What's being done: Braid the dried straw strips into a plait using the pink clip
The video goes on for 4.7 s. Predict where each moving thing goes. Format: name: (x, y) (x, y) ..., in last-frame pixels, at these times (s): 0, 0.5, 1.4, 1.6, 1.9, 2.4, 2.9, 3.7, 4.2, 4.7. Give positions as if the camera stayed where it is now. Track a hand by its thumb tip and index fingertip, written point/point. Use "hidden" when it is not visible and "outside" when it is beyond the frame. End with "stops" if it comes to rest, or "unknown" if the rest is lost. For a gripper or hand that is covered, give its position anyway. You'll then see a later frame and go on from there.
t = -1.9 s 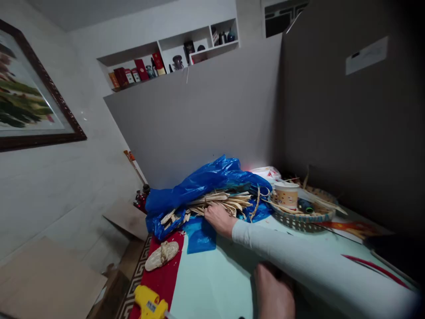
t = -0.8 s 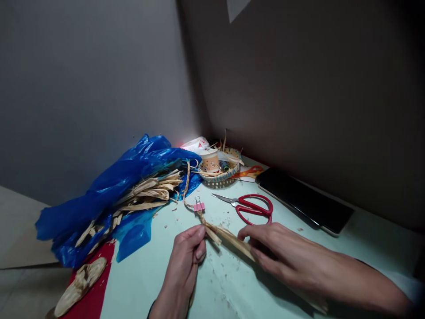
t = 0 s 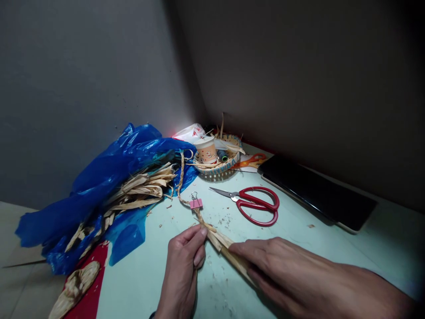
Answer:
long dried straw strip: (237, 262) (235, 289) (256, 302) (268, 316) outside (278, 312) (269, 306) (257, 294) (292, 281) (292, 282)
left hand: (210, 226)/(209, 238) (211, 230)/(211, 235) (209, 229)/(210, 251) (208, 235)/(208, 253) (207, 240)/(204, 252) (205, 229)/(207, 242) (210, 232)/(211, 244) (214, 233)/(213, 237) (212, 237)/(204, 237) (210, 238)/(212, 246)
right hand: (255, 277)/(236, 267) (224, 236)/(224, 240) (216, 231)/(216, 234) (217, 239)/(212, 242) (220, 248)/(211, 249) (213, 244)/(209, 248) (212, 246)/(214, 251) (207, 236)/(205, 232) (211, 236)/(219, 244) (206, 234)/(215, 246)

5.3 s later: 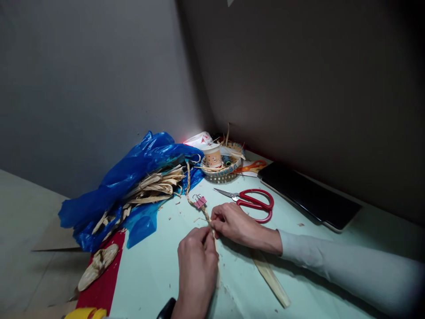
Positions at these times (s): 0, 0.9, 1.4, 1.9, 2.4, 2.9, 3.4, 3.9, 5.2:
long dried straw strip: (267, 272) (270, 267) (269, 268) (261, 272) (253, 277) (244, 281) (215, 291) (233, 288) (206, 302)
left hand: (213, 234)/(220, 236) (222, 258)/(216, 231) (215, 222)/(215, 229) (212, 225)/(211, 240) (214, 232)/(212, 240) (216, 231)/(216, 237) (217, 231)/(203, 223) (211, 231)/(214, 238) (217, 228)/(212, 233)
right hand: (216, 224)/(215, 232) (214, 228)/(214, 233) (215, 225)/(215, 234) (222, 229)/(221, 231) (215, 239)/(212, 243) (214, 232)/(219, 235) (212, 228)/(217, 236) (219, 231)/(220, 237) (214, 229)/(216, 238)

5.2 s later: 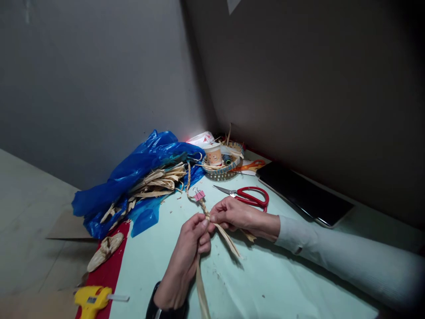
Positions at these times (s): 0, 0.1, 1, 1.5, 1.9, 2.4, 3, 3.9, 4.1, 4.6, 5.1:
long dried straw strip: (200, 282) (202, 281) (219, 273) (211, 288) (209, 298) (215, 308) (237, 270) (252, 269) hidden hidden hidden
left hand: (213, 219)/(209, 224) (213, 219)/(210, 225) (212, 222)/(212, 230) (214, 225)/(213, 224) (212, 226)/(214, 227) (209, 227)/(213, 239) (213, 239)/(218, 236) (215, 222)/(212, 239) (217, 223)/(218, 235) (216, 226)/(218, 222) (215, 228)/(216, 227)
right hand: (211, 220)/(213, 229) (213, 222)/(214, 231) (221, 248)/(215, 247) (208, 221)/(216, 228) (205, 222)/(218, 237) (212, 226)/(216, 241) (210, 223)/(217, 239) (222, 223)/(228, 231) (225, 246)/(219, 246) (210, 222)/(217, 229) (208, 226)/(214, 236)

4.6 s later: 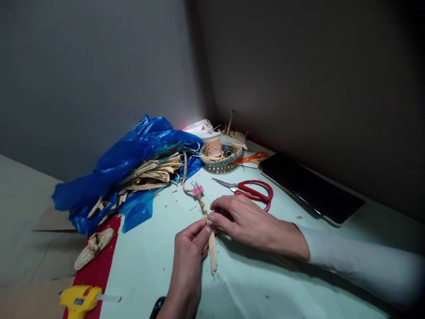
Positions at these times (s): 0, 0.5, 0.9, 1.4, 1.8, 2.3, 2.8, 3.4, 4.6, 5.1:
left hand: (216, 224)/(217, 218) (214, 226)/(215, 224) (210, 233)/(214, 239) (217, 251)/(219, 229) (221, 252)/(225, 245) (215, 220)/(213, 240) (217, 228)/(218, 237) (215, 227)/(218, 229) (221, 249)/(224, 235) (214, 233)/(213, 231)
right hand: (210, 220)/(217, 227) (207, 223)/(213, 234) (216, 226)/(220, 234) (214, 224)/(216, 233) (213, 227)/(215, 235) (217, 227)/(220, 238) (221, 240)/(221, 243) (211, 224)/(215, 231) (214, 229)/(217, 237) (213, 232)/(214, 234)

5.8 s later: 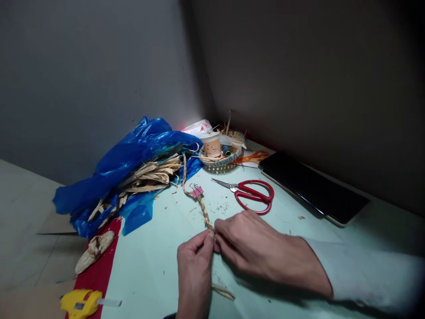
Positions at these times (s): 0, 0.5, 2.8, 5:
left hand: (216, 232)/(214, 253) (216, 234)/(220, 239) (208, 240)/(209, 239) (220, 233)/(219, 236)
right hand: (221, 239)/(228, 245) (215, 259)/(217, 256) (213, 240)/(215, 239) (211, 222)/(219, 233)

